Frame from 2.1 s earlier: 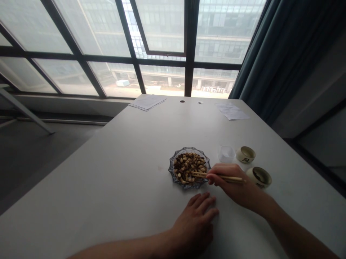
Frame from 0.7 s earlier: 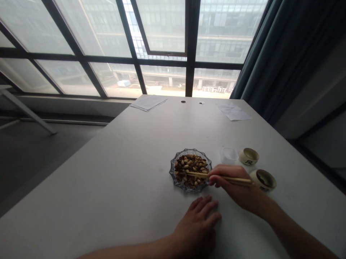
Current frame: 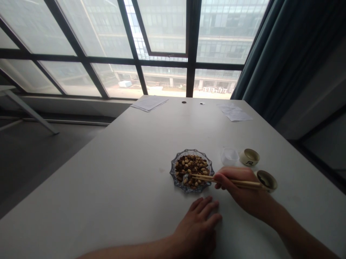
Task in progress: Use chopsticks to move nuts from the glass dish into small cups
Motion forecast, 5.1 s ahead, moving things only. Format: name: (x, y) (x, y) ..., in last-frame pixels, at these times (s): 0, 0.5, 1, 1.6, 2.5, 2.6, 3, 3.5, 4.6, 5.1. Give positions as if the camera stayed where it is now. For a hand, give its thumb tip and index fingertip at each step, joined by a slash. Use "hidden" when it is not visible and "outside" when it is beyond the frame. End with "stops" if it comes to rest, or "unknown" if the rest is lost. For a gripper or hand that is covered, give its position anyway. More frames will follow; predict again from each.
pair of wooden chopsticks: (224, 180) (218, 176) (211, 177) (211, 183) (216, 180) (215, 181) (215, 183) (214, 188) (310, 162) (217, 181)
left hand: (215, 236)/(222, 220) (216, 236)/(222, 221) (214, 235)/(222, 221) (216, 235)/(222, 221) (216, 236)/(222, 220) (216, 236)/(222, 221) (216, 235)/(222, 221) (217, 236)/(223, 221) (206, 232)/(223, 220) (213, 234)/(223, 221)
right hand: (216, 175)/(219, 189) (210, 177)/(208, 181) (207, 177)/(204, 182) (206, 184)/(205, 190) (209, 175)/(208, 186) (208, 176)/(208, 187) (207, 180)/(209, 191) (206, 184)/(209, 197) (289, 147)/(289, 157) (211, 180)/(208, 185)

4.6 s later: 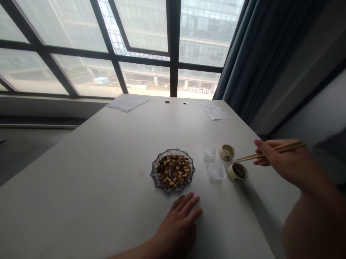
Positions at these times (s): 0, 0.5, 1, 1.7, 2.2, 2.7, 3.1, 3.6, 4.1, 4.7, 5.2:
pair of wooden chopsticks: (268, 153) (193, 178) (195, 180) (196, 178) (194, 175) (201, 171) (197, 172) (202, 167) (204, 168) (195, 170) (196, 168)
left hand: (187, 230)/(203, 215) (193, 231)/(202, 216) stops
right hand: (252, 141)/(254, 150) (187, 179)/(185, 183) (188, 182)/(186, 186) (190, 174)/(193, 184) (189, 173)/(190, 181) (193, 169)/(194, 179) (190, 171)/(191, 179) (194, 164)/(194, 173) (195, 166)/(195, 173) (190, 170)/(189, 175) (190, 169)/(190, 174)

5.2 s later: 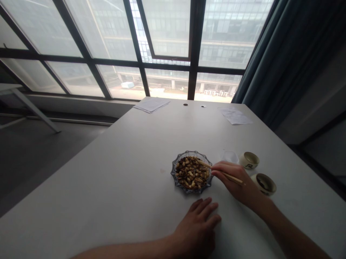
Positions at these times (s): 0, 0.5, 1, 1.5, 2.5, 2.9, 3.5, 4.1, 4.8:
pair of wooden chopsticks: (220, 172) (215, 176) (231, 169) (226, 170) (299, 170) (233, 168) (211, 171) (211, 172) (299, 170)
small dark nut: hidden hidden hidden hidden hidden hidden hidden (189, 163) (239, 153)
left hand: (213, 236)/(221, 222) (214, 236)/(222, 222) (214, 237)/(221, 222) (214, 237)/(221, 222) (205, 231)/(223, 220) (209, 234)/(222, 223) (214, 237)/(221, 223) unknown
right hand: (214, 172)/(213, 177) (209, 175)/(205, 179) (222, 163)/(221, 171) (219, 166)/(217, 173) (281, 158)/(282, 167) (229, 164)/(223, 169) (207, 169)/(205, 174) (206, 168)/(204, 177) (292, 159)/(288, 159)

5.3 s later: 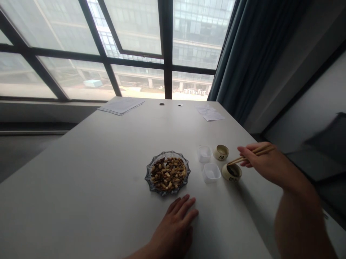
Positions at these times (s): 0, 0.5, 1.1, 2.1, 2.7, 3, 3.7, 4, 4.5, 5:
pair of wooden chopsticks: (250, 156) (189, 176) (186, 172) (180, 175) (182, 175) (178, 184) (180, 178) (189, 178) (193, 174) (190, 174)
left hand: (181, 232)/(198, 215) (186, 233)/(198, 218) (189, 233)/(197, 218) (190, 235)/(197, 219) (192, 235)/(198, 219) (193, 234)/(198, 219) (193, 234)/(198, 218) (191, 235)/(197, 218) (190, 234)/(196, 218) (195, 235)/(197, 220)
right hand: (236, 149)/(237, 157) (183, 175)/(181, 180) (181, 171)/(180, 177) (174, 176)/(170, 179) (177, 174)/(175, 180) (172, 184)/(169, 188) (175, 180)/(172, 185) (181, 172)/(183, 185) (184, 168)/(186, 179) (183, 166)/(185, 179)

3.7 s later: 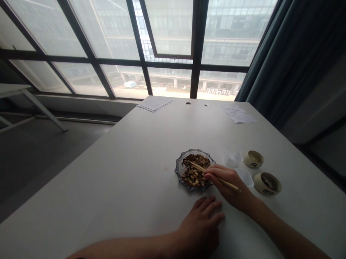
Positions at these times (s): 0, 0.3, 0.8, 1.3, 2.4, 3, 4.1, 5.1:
pair of wooden chopsticks: (213, 176) (223, 178) (227, 175) (223, 173) (226, 172) (230, 172) (231, 174) (234, 171)
left hand: (220, 234)/(225, 220) (218, 234)/(224, 220) (217, 233)/(224, 220) (222, 235)/(225, 222) (220, 235)/(226, 222) (222, 236)/(225, 224) (217, 236)/(224, 225) (230, 258)/(235, 239)
right hand: (208, 176)/(204, 180) (215, 170)/(216, 183) (219, 166)/(219, 178) (216, 164)/(216, 178) (217, 166)/(216, 177) (224, 164)/(221, 174) (224, 168)/(222, 181) (227, 162)/(223, 167)

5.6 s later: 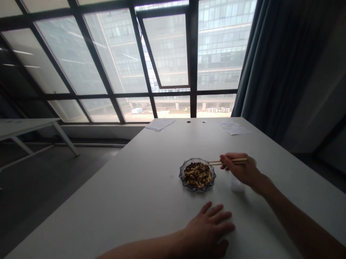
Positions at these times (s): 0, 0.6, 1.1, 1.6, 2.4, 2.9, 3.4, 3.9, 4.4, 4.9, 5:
pair of wooden chopsticks: (227, 162) (227, 162) (221, 153) (213, 157) (217, 157) (214, 159) (258, 153) (240, 151) (213, 163) stops
small tan nut: hidden hidden hidden hidden hidden (200, 163) (231, 167) (237, 183) stops
left hand: (230, 246)/(234, 229) (227, 247)/(236, 228) (221, 238)/(233, 229) (217, 228)/(227, 224) (216, 224)/(230, 209) stops
right hand: (219, 156)/(220, 165) (220, 156)/(219, 165) (215, 147)/(216, 157) (206, 148)/(211, 160) (212, 151)/(214, 159) (208, 154)/(210, 163) (244, 143)/(245, 153) (230, 144)/(231, 153) (207, 158)/(208, 166) stops

